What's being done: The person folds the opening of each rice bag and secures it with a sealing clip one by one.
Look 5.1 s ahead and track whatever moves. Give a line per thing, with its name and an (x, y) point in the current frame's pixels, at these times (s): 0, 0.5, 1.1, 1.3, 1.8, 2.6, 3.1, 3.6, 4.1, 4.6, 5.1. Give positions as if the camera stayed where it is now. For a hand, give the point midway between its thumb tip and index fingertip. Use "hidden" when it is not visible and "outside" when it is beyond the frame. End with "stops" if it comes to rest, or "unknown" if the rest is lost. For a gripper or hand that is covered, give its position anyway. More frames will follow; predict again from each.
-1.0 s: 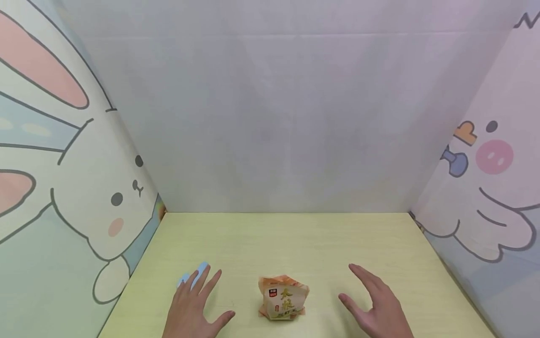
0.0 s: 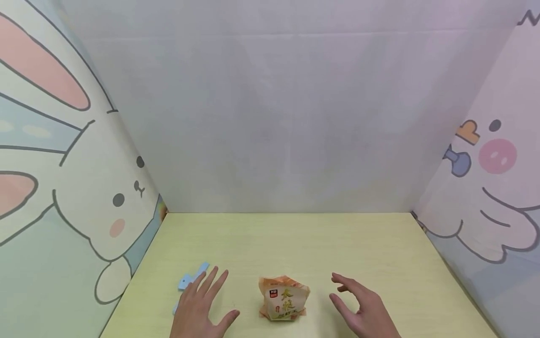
left hand: (233, 296) (235, 297) (239, 298) (241, 299) (241, 296) (249, 295) (255, 295) (257, 297) (258, 298) (260, 296) (262, 295)
right hand: (332, 291) (327, 292) (322, 293) (320, 292) (318, 294) (314, 294) (309, 294) (307, 295) stops

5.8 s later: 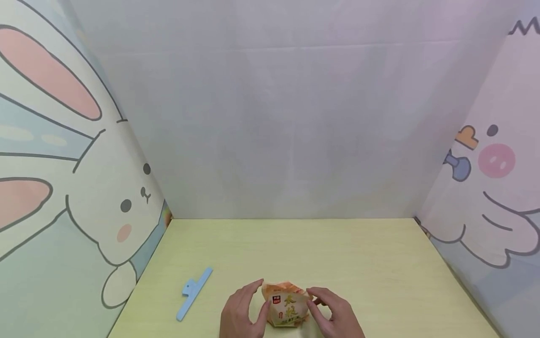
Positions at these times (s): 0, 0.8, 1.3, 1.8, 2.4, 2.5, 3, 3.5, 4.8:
left hand: (268, 296) (270, 292) (278, 294) (291, 298) (294, 296) (295, 296) (291, 297) (290, 299) (287, 305)
right hand: (306, 303) (305, 303) (306, 304) (307, 303) (305, 305) (305, 305) (305, 305) (304, 305) (292, 307)

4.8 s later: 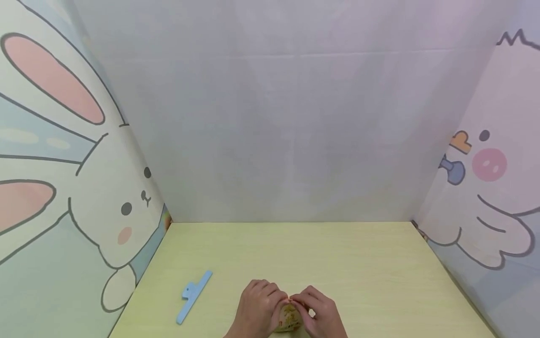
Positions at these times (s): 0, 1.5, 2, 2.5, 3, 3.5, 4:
left hand: (287, 306) (285, 307) (287, 307) (281, 309) (281, 310) (281, 311) (276, 310)
right hand: (291, 308) (300, 313) stops

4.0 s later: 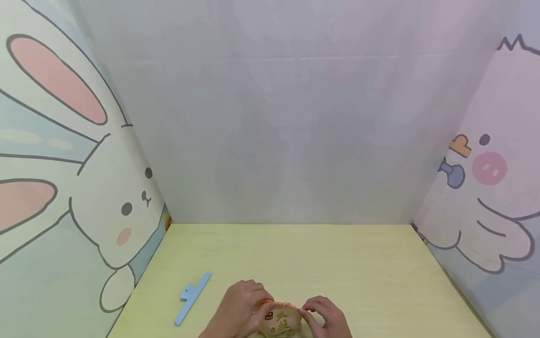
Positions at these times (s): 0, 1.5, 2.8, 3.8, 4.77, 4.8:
right hand: (301, 318) (280, 315) (286, 317) (293, 317) (298, 320) (298, 321)

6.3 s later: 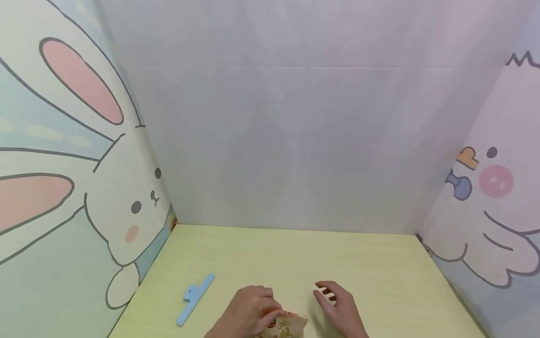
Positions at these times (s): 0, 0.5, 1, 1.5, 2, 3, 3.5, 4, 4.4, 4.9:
light blue sealing clip: (195, 298) (195, 298) (195, 298) (195, 298) (195, 298) (195, 294) (208, 285) (234, 274) (261, 270) (284, 273)
right hand: (314, 293) (292, 284) (263, 284) (242, 287) (225, 299) (202, 298) (215, 293) (242, 285) (268, 282) (293, 286)

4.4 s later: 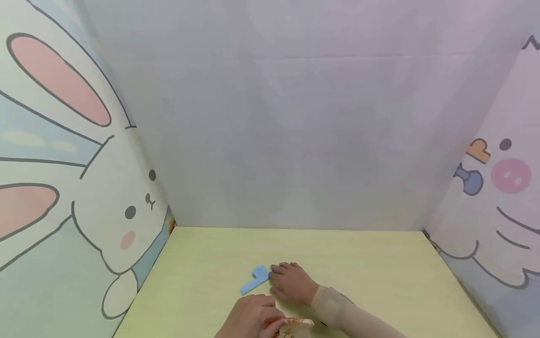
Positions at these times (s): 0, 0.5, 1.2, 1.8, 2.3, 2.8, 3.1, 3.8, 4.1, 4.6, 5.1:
light blue sealing clip: (262, 276) (286, 279) (286, 279) (286, 279) (286, 280) (287, 280) (287, 281) (311, 272) (321, 266) (332, 265) (333, 266)
right hand: (270, 286) (296, 289) (288, 270) (285, 275) (286, 282) (284, 281) (285, 287) (309, 279) (320, 273) (332, 271) (333, 272)

